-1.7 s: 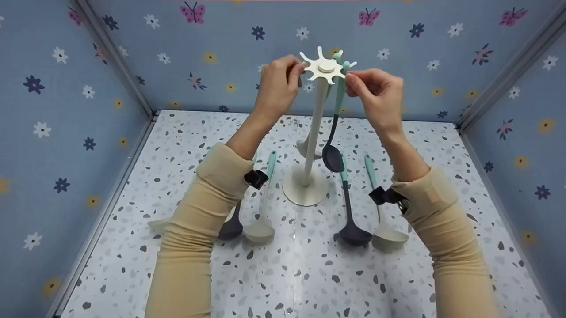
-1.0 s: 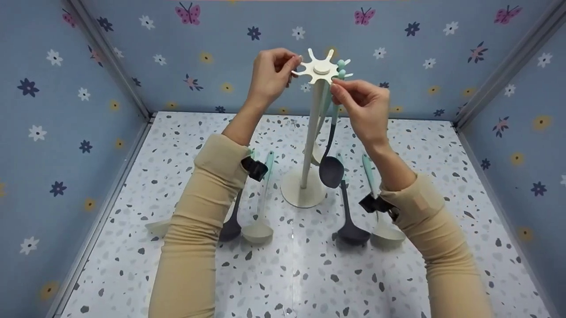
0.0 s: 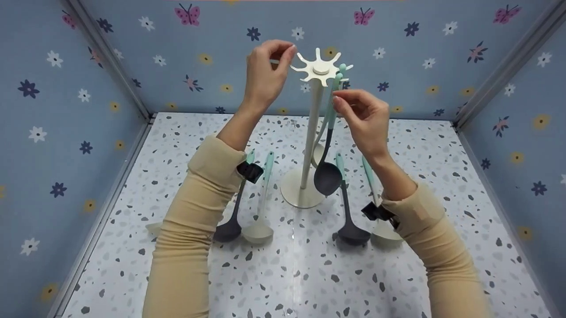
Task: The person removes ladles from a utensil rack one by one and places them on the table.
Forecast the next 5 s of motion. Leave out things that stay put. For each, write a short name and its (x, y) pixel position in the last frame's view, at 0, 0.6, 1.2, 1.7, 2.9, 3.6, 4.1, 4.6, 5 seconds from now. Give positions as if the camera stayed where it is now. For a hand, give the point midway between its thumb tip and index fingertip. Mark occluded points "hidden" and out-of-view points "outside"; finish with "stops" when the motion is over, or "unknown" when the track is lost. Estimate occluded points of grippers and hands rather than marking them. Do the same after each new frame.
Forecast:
black ladle with mint handle: (330, 132) (330, 132) (330, 132) (328, 133) (329, 134) (336, 136) (351, 140) (371, 148) (384, 156)
left hand: (291, 47) (313, 64) stops
right hand: (329, 96) (336, 115) (323, 135) (316, 147) (319, 148) (326, 150) (341, 153) (362, 160) (376, 167)

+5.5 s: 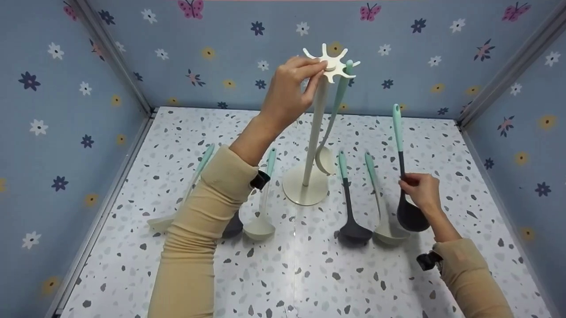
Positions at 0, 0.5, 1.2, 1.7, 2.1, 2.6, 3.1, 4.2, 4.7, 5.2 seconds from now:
black ladle with mint handle: (402, 164) (410, 176) (409, 188) (408, 192) (406, 193) (405, 194) stops
right hand: (394, 175) (403, 184) (405, 196) (404, 200) (403, 202) (402, 202) (403, 202) (372, 160) (350, 147) (332, 138)

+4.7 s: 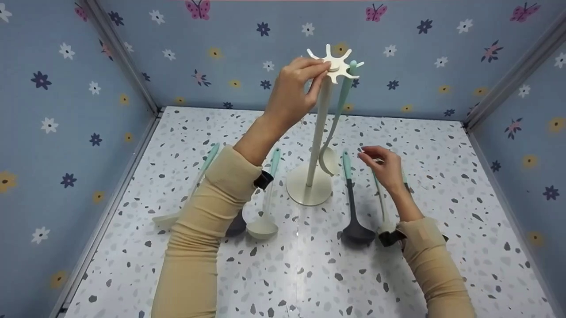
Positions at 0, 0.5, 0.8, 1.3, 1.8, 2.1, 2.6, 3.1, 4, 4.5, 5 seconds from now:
cream ladle with mint handle: (335, 123) (335, 123) (335, 123) (336, 122) (336, 124) (338, 124) (341, 125) (346, 125) (378, 124) (407, 129) (428, 141)
right hand: (354, 148) (336, 138) (330, 132) (322, 132) (323, 133) (324, 135) (329, 138) (335, 137) (367, 134) (397, 136) (418, 145)

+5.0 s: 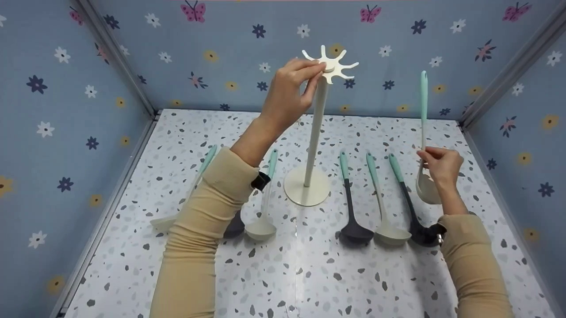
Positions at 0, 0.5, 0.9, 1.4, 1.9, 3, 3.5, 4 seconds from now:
cream ladle with mint handle: (424, 140) (435, 151) (440, 165) (440, 177) (437, 186) (432, 194) hidden hidden
right hand: (414, 145) (426, 157) (431, 168) (433, 182) (430, 193) (434, 201) unknown

